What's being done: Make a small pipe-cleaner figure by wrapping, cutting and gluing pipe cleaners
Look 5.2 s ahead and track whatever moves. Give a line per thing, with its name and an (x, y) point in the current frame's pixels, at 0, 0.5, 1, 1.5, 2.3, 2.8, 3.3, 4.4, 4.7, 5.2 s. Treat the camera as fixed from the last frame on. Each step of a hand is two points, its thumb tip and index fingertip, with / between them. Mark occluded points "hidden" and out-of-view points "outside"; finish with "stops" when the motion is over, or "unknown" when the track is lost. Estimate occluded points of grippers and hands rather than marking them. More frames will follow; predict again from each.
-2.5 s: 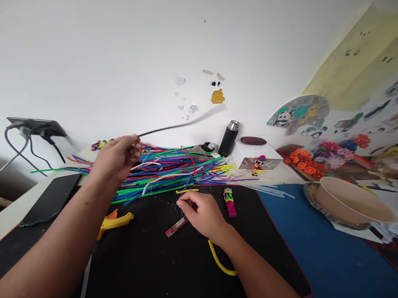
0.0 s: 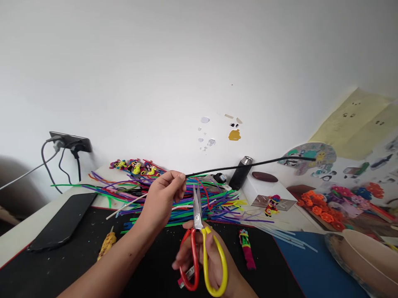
long black pipe cleaner: (249, 165) (239, 192) (248, 206) (239, 212) (236, 213) (238, 213) (240, 214) (244, 214) stops
red and yellow scissors: (200, 236) (209, 239) (215, 239) (220, 236) (221, 236) (222, 236) (223, 235) stops
left hand: (188, 174)/(182, 186) (200, 186)/(192, 195) (208, 195)/(200, 204) (206, 202)/(201, 209) (206, 205)/(201, 212) (207, 205)/(201, 212) (208, 205)/(202, 212) stops
right hand: (210, 232)/(184, 229) (204, 238)/(190, 236) (203, 239)/(191, 236) (206, 232)/(195, 234) (206, 231)/(195, 239) (207, 231)/(196, 239) (208, 230)/(197, 240) (215, 236)/(193, 232) (221, 240)/(194, 229) (223, 244)/(191, 227)

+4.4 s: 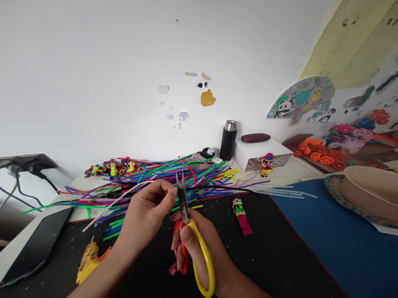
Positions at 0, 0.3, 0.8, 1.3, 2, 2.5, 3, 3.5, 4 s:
red and yellow scissors: (187, 226) (187, 225) (187, 226) (188, 226) (188, 226) (189, 226) (191, 228) (188, 229) (161, 292)
short black pipe cleaner piece: hidden hidden hidden hidden hidden hidden hidden (169, 185) (131, 173)
left hand: (180, 188)/(173, 199) (180, 189)/(173, 198) (179, 188)/(173, 197) (178, 189)/(172, 197) (181, 190)/(175, 198) (184, 192)/(177, 202) (183, 194)/(178, 204) (172, 186)/(165, 195) (130, 173)/(127, 183)
right hand: (182, 227)/(170, 223) (187, 232)/(169, 220) (189, 236)/(166, 218) (188, 236)/(167, 219) (184, 230)/(168, 222) (178, 226)/(172, 230) (175, 221)/(177, 234) (176, 220)/(173, 236) outside/(160, 286)

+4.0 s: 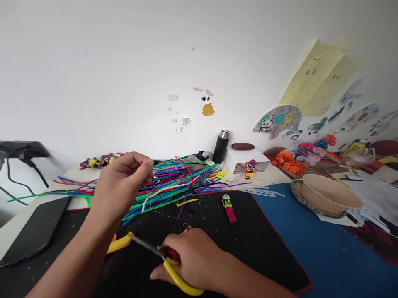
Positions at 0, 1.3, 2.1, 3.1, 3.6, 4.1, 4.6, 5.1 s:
red and yellow scissors: (167, 260) (173, 273) stops
short black pipe cleaner piece: (155, 163) (187, 196) (190, 195) (202, 184) (201, 186) (198, 187) (189, 197) (189, 198)
left hand: (155, 163)/(150, 170) (188, 196)/(180, 203) (191, 194)/(184, 204) (199, 204)/(198, 208) (197, 204)/(195, 211) (194, 195)/(191, 198) (186, 195)/(183, 195) (187, 198)/(186, 202)
right hand: (147, 278)/(164, 258) (188, 194)/(187, 202) (191, 193)/(192, 200) (204, 182)/(203, 188) (202, 182)/(203, 188) (200, 184)/(201, 190) (191, 193)/(193, 201) (189, 194)/(192, 203)

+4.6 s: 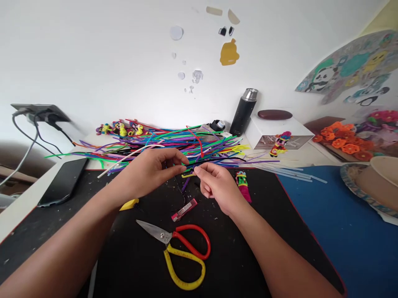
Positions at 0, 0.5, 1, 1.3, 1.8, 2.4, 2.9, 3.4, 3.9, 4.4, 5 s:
red lighter: (184, 209) (184, 209) (184, 209) (181, 212) (181, 213) (172, 211) (172, 203) (178, 187) (185, 179) (192, 182) (194, 180)
short black pipe cleaner piece: (192, 170) (192, 172) (187, 158) (186, 157) (186, 157) (186, 160) (189, 164) (190, 164) (187, 160) (187, 161) (190, 163)
left hand: (188, 167)/(186, 167) (190, 171)/(188, 175) (186, 161)/(182, 165) (185, 160)/(181, 163) (186, 161)/(181, 164) (187, 162)/(181, 165) (188, 165)/(182, 170) (191, 164)/(184, 169) (189, 160)/(182, 165) (189, 161)/(183, 165) (191, 163)/(186, 168)
right hand: (193, 166)/(197, 175) (191, 167)/(196, 177) (187, 174)/(190, 183) (178, 216)/(181, 213) (184, 214)/(185, 209) (171, 217)/(178, 216) (167, 210)/(170, 208) (173, 183)/(174, 195) (184, 172)/(179, 186) (188, 171)/(188, 186) (197, 165)/(188, 189)

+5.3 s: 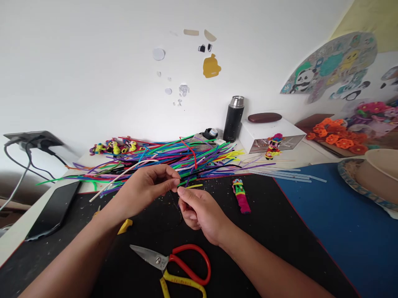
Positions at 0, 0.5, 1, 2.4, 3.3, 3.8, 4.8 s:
red lighter: (184, 197) (184, 196) (187, 196) (187, 192) (196, 182) (194, 184) (192, 183)
left hand: (181, 180)/(177, 183) (183, 182)/(177, 185) (186, 183)/(179, 186) (180, 180)/(177, 184) (181, 185)/(183, 186) (184, 183)/(176, 196) (181, 181)/(174, 187)
right hand: (178, 186)/(183, 208) (177, 185)/(187, 206) (176, 187)/(191, 205) (184, 182)/(185, 198) (186, 182)/(195, 191) (182, 184)/(193, 193) (183, 181)/(184, 194)

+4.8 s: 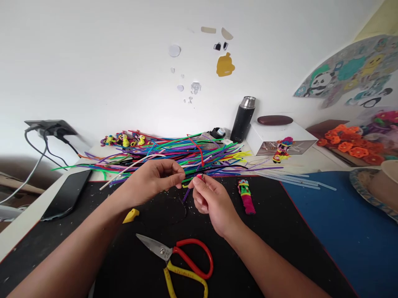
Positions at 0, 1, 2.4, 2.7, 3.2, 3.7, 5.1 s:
red lighter: (200, 180) (194, 193) (200, 187) (201, 181) (202, 180) (202, 180) (153, 258)
left hand: (190, 177)/(182, 182) (192, 181)/(184, 187) (191, 183)/(183, 187) (190, 183)/(182, 188) (192, 184)/(184, 191) (193, 179)/(185, 184) (210, 189)/(209, 191)
right hand: (192, 176)/(191, 190) (182, 186)/(194, 201) (195, 178)/(199, 196) (200, 172)/(196, 187) (190, 181)/(200, 189) (189, 182)/(199, 190) (149, 270)/(155, 268)

